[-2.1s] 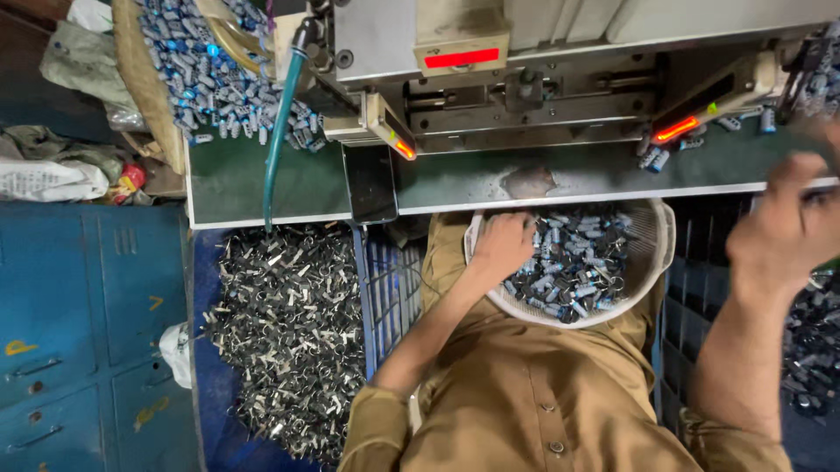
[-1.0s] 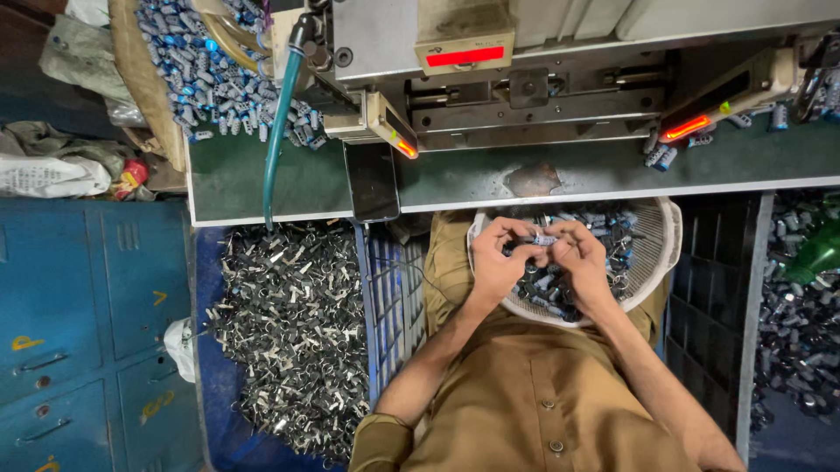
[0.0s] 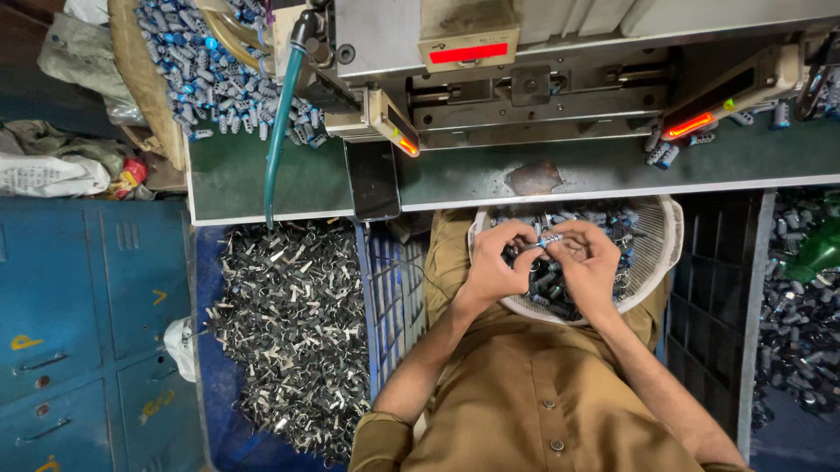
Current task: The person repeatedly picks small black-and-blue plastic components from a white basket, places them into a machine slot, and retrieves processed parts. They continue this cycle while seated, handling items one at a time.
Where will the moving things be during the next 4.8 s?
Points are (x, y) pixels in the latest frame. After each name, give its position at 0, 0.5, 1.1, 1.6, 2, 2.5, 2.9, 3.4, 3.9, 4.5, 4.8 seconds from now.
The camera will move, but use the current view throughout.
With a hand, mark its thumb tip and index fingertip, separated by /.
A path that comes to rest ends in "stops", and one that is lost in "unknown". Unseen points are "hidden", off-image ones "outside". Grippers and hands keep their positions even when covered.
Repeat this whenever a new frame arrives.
small blue-grey plastic component: hidden hidden hidden hidden hidden hidden (556, 243) (560, 190) hidden hidden hidden
left hand: (536, 248)/(533, 238) (487, 276)/(500, 272) (520, 278)/(521, 274) (513, 257)/(510, 254) (537, 223)/(532, 220) (553, 241)/(546, 231) (544, 246)/(542, 244) (513, 238)/(510, 236) (512, 239)/(521, 254) (513, 234)/(519, 248) (513, 233)/(516, 246)
right hand: (552, 243)/(558, 231) (554, 237)/(566, 226) (544, 91)/(529, 76) (597, 238)/(602, 217) (760, 129)/(836, 87) (591, 245)/(596, 228) (562, 246)/(578, 231) (561, 192)/(584, 187) (539, 65)/(544, 58) (755, 95)/outside (742, 83)/(763, 74)

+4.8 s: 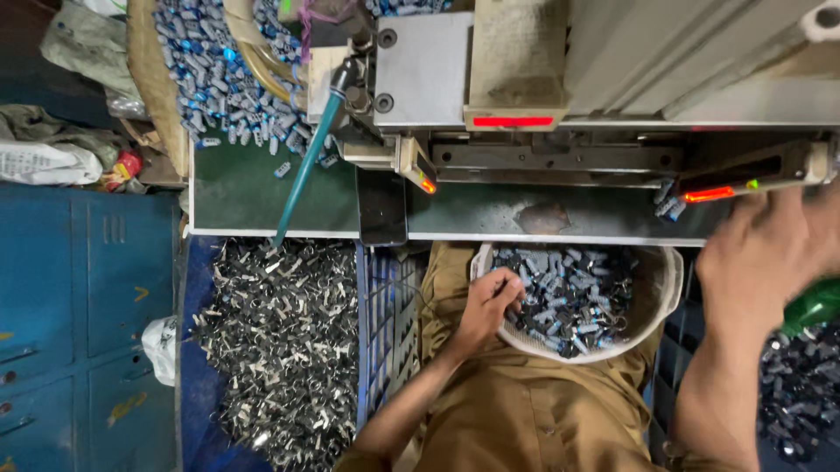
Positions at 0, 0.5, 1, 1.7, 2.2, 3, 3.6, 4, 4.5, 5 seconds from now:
small blue-grey plastic component: hidden hidden hidden hidden hidden hidden (553, 287) (550, 290) (553, 277) (582, 199)
left hand: (517, 280)/(519, 292) (527, 274)/(531, 282) (524, 273)/(520, 267) (503, 305)/(509, 303) (519, 284)/(518, 284) (533, 265)/(541, 253) (551, 296)/(561, 282) (534, 290)/(528, 272) (542, 283)/(540, 276) (518, 290)/(523, 292)
right hand: (757, 181)/(776, 173) (560, 273)/(557, 260) (537, 269)/(552, 259) (563, 131)/(562, 125) (579, 196)/(566, 180) (792, 266)/(798, 245) (574, 285)/(576, 279) (555, 291)/(554, 279) (552, 281)/(577, 271) (583, 199)/(609, 190)

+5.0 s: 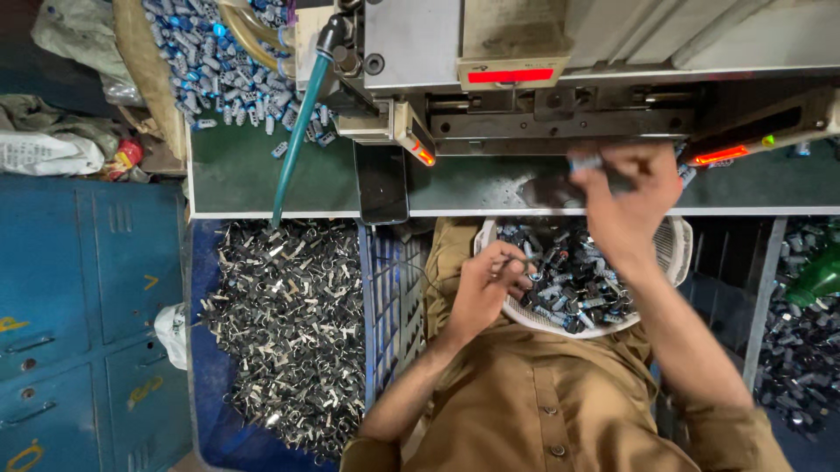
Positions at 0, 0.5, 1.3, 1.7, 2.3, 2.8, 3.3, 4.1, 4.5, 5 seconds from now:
small blue-grey plastic component: hidden hidden hidden hidden (540, 264) (519, 266) (489, 274) (592, 147) hidden hidden
left hand: (520, 261)/(525, 263) (534, 267)/(537, 282) (522, 267)/(523, 278) (521, 266)/(524, 276) (522, 267)/(515, 253) (499, 289)/(503, 275) (447, 310)/(444, 302) (465, 285)/(474, 288) (521, 289)/(520, 288) (577, 238)/(579, 213)
right hand: (585, 163)/(613, 151) (561, 100)/(571, 103) (798, 161)/(813, 149) (713, 213)/(719, 205) (534, 268)/(539, 253) (520, 264)/(533, 257) (491, 273)/(510, 250) (597, 142)/(618, 134) (580, 105)/(575, 104) (646, 202)/(676, 182)

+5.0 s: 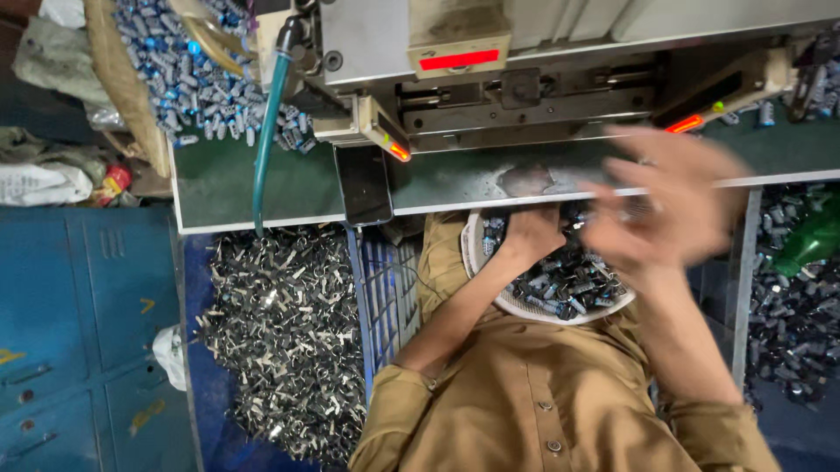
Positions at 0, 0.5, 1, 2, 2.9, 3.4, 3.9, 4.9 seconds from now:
small blue-grey plastic component: hidden hidden hidden hidden hidden (500, 255) (521, 255) hidden
left hand: (561, 223)/(560, 198) (547, 237)/(546, 224) (531, 259)/(531, 245) (511, 273)/(517, 269) (502, 269)/(501, 258) (492, 258)/(487, 247) (511, 264)/(507, 257) (494, 273)/(499, 281)
right hand: (606, 173)/(629, 148) (732, 125)/(770, 91) (540, 254)/(536, 235) (543, 248)/(553, 233) (526, 84)/(514, 86) (511, 253)/(506, 246) (525, 261)/(536, 242) (523, 82)/(531, 80)

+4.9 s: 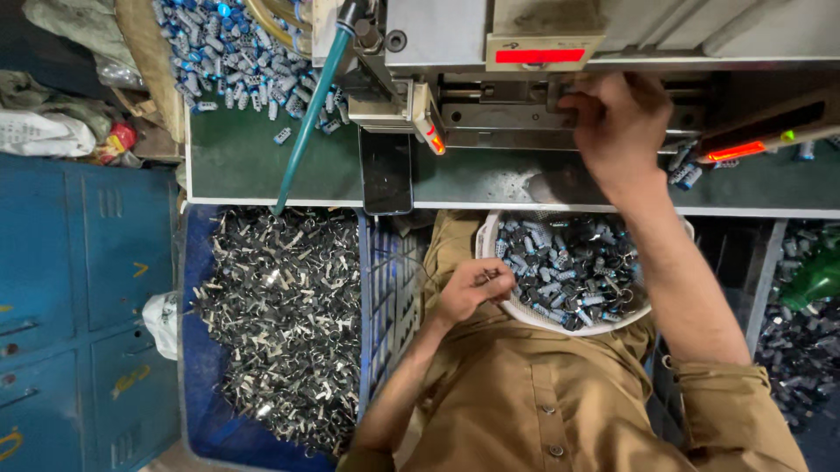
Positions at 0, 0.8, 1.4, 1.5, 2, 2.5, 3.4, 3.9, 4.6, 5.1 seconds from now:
small blue-grey plastic component: hidden hidden (551, 250) (552, 254) (569, 238) (573, 178) (571, 79) hidden hidden hidden
left hand: (508, 276)/(511, 284) (522, 278)/(522, 263) (530, 255)/(538, 246) (527, 259)/(543, 249) (518, 248)/(520, 242) (509, 247)/(520, 260) (527, 250)/(532, 261) (503, 253)/(510, 262) (515, 250)/(520, 256) (518, 252)/(516, 244)
right hand: (572, 84)/(583, 82) (543, 267)/(530, 233) (558, 256)/(566, 245) (554, 256)/(565, 250) (565, 253)/(582, 236) (581, 175)/(600, 170) (586, 98)/(573, 64) (796, 121)/outside (549, 249)/(554, 224) (526, 254)/(531, 239)

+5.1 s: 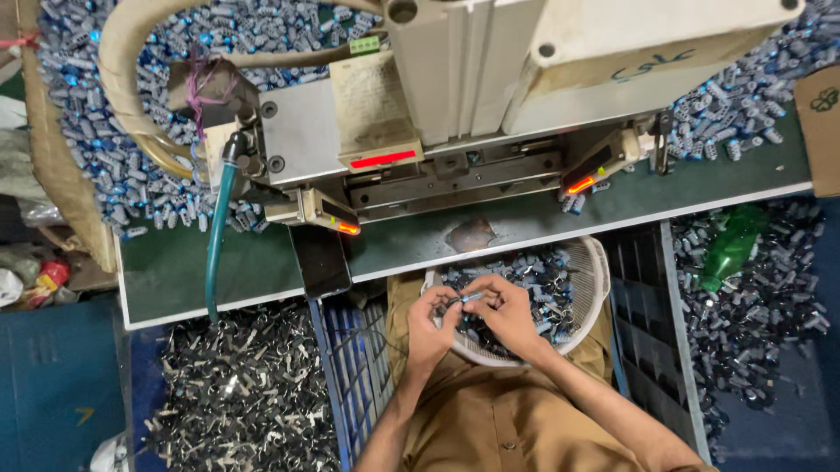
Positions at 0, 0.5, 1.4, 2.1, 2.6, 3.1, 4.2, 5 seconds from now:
small blue-grey plastic component: (470, 298) (486, 280) hidden hidden hidden hidden hidden hidden
left hand: (459, 304)/(457, 296) (438, 325)/(438, 316) (480, 320)/(478, 291) (480, 307)/(479, 298) (482, 306)/(477, 300) (476, 298)/(470, 289) (467, 306)/(478, 317) (477, 309)/(479, 317)
right hand: (468, 303)/(469, 288) (486, 284)/(498, 277) (475, 170)/(463, 154) (638, 172)/(678, 136) (519, 290)/(527, 270) (486, 298)/(478, 287) (478, 151)/(469, 144) (625, 183)/(680, 143)

